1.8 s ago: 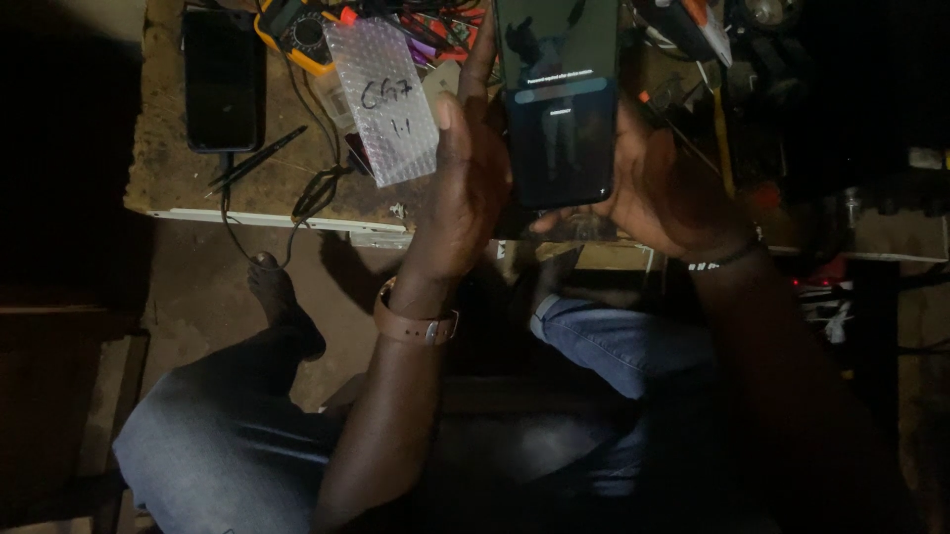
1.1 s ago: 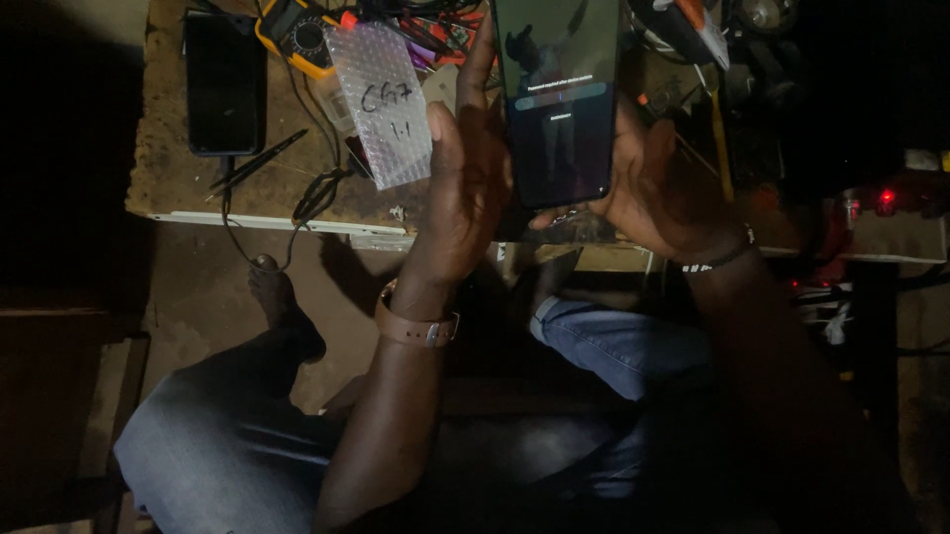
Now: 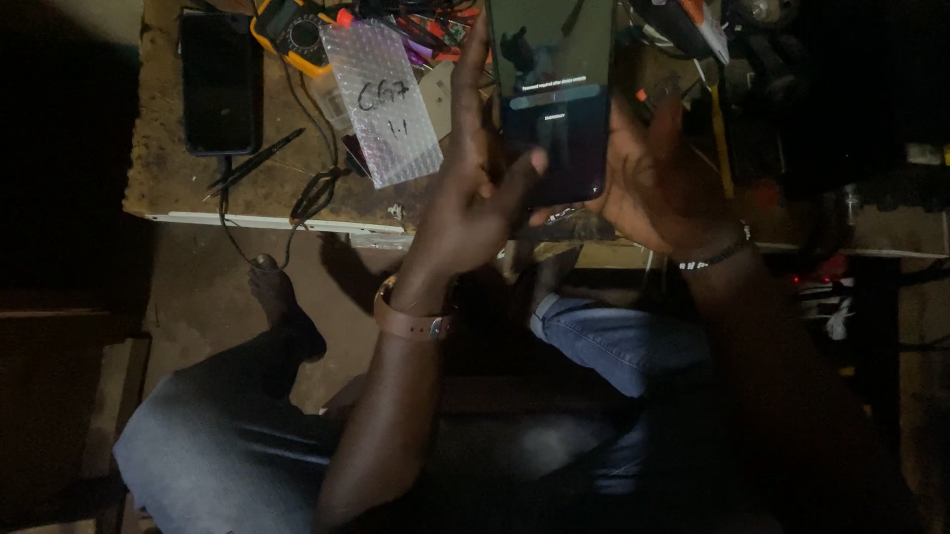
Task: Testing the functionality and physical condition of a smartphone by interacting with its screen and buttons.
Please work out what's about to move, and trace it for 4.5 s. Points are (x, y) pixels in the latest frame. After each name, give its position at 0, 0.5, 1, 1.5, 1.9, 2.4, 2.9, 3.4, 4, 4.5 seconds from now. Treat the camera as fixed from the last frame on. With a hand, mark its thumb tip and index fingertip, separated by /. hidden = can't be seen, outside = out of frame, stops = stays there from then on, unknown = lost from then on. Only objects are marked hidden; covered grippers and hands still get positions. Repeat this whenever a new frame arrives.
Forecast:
smartphone with lit screen: (554, 89) (550, 91) (552, 92) (555, 91) (557, 96) (559, 96) (555, 97) (513, 114) (508, 103) (533, 97)
left hand: (543, 150)/(473, 26) (502, 121)/(469, 26) (451, 117)/(478, 22) (385, 126)/(478, 22) (394, 124)/(484, 19) (406, 125)/(487, 23) (401, 124)/(481, 21) (555, 143)/(458, 44) (479, 105)/(459, 61) (534, 136)/(480, 66)
right hand: (642, 161)/(555, 80) (638, 152)/(553, 76) (610, 181)/(552, 72) (571, 202)/(561, 69) (569, 199)/(561, 70) (570, 198)/(566, 69) (569, 202)/(568, 64) (532, 204)/(529, 114) (537, 201)/(534, 114) (573, 148)/(532, 91)

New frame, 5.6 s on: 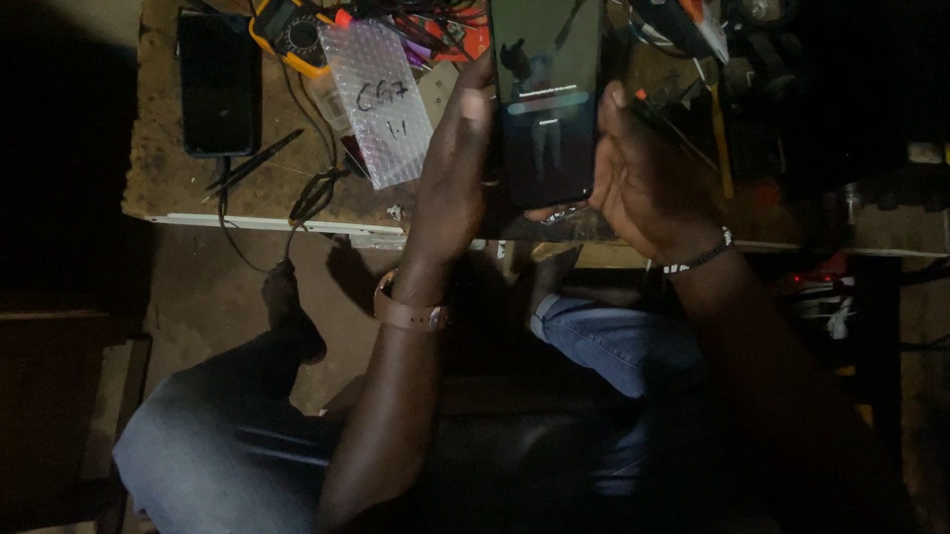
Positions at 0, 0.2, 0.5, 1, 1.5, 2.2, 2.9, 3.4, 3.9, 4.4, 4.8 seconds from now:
left hand: (486, 111)/(491, 51) (570, 196)/(474, 50) (493, 103)/(505, 63) (470, 94)/(514, 86) (462, 92)/(520, 97) (462, 93)/(522, 80) (460, 92)/(510, 68) (461, 93)/(512, 88) (459, 92)/(519, 96) (461, 94)/(518, 85) (458, 94)/(520, 86)
right hand: (620, 87)/(617, 168) (633, 87)/(551, 107) (635, 89)/(607, 124) (567, 136)/(547, 125) (607, 95)/(627, 175) (621, 92)/(623, 167) (619, 89)/(623, 173) (619, 91)/(632, 147) (618, 92)/(622, 168) (626, 90)/(628, 96) (617, 93)/(626, 179)

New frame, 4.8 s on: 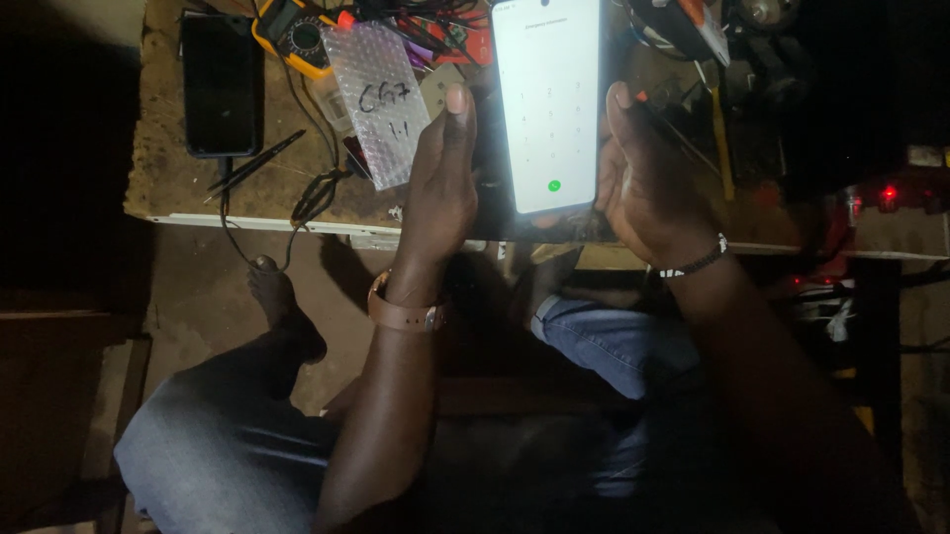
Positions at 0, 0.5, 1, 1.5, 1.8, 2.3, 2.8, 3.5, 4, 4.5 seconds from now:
smartphone with lit screen: (551, 104) (551, 105) (552, 104) (544, 108) (528, 121) (534, 116) (519, 123) (530, 117) stops
left hand: (456, 96)/(518, 89) (458, 97)/(499, 142) (459, 95)/(516, 112) (479, 101)/(498, 131) (505, 109)/(486, 138) (465, 98)/(501, 98) (514, 115)/(464, 156) (483, 114)/(505, 100) (529, 123)/(503, 102) (528, 122)/(460, 65)
right hand: (614, 96)/(624, 181) (623, 93)/(613, 119) (616, 98)/(621, 180) (610, 98)/(606, 164) (599, 108)/(600, 161) (602, 105)/(598, 164) (587, 111)/(569, 157) (608, 108)/(595, 157) (601, 107)/(594, 160) (600, 110)/(597, 167)

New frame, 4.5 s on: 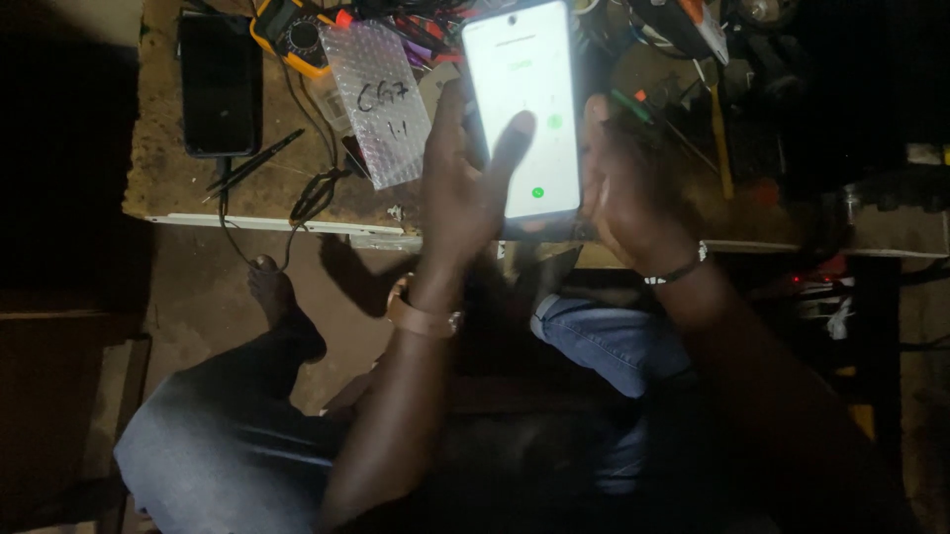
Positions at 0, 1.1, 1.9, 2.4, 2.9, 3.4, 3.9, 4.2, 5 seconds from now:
smartphone with lit screen: (527, 114) (546, 105) (543, 105) (541, 106) stops
left hand: (531, 120)/(463, 63) (534, 136)/(490, 56) (568, 153)/(484, 47) (469, 110)/(484, 56) (446, 147)/(425, 84) (427, 101)/(482, 41) stops
right hand: (603, 108)/(600, 165) (633, 98)/(616, 119) (624, 97)/(611, 152) (626, 96)/(614, 168) (540, 220)/(553, 87) (544, 219)/(539, 101) (551, 222)/(534, 110) (564, 202)/(586, 213) (600, 147)/(585, 155)

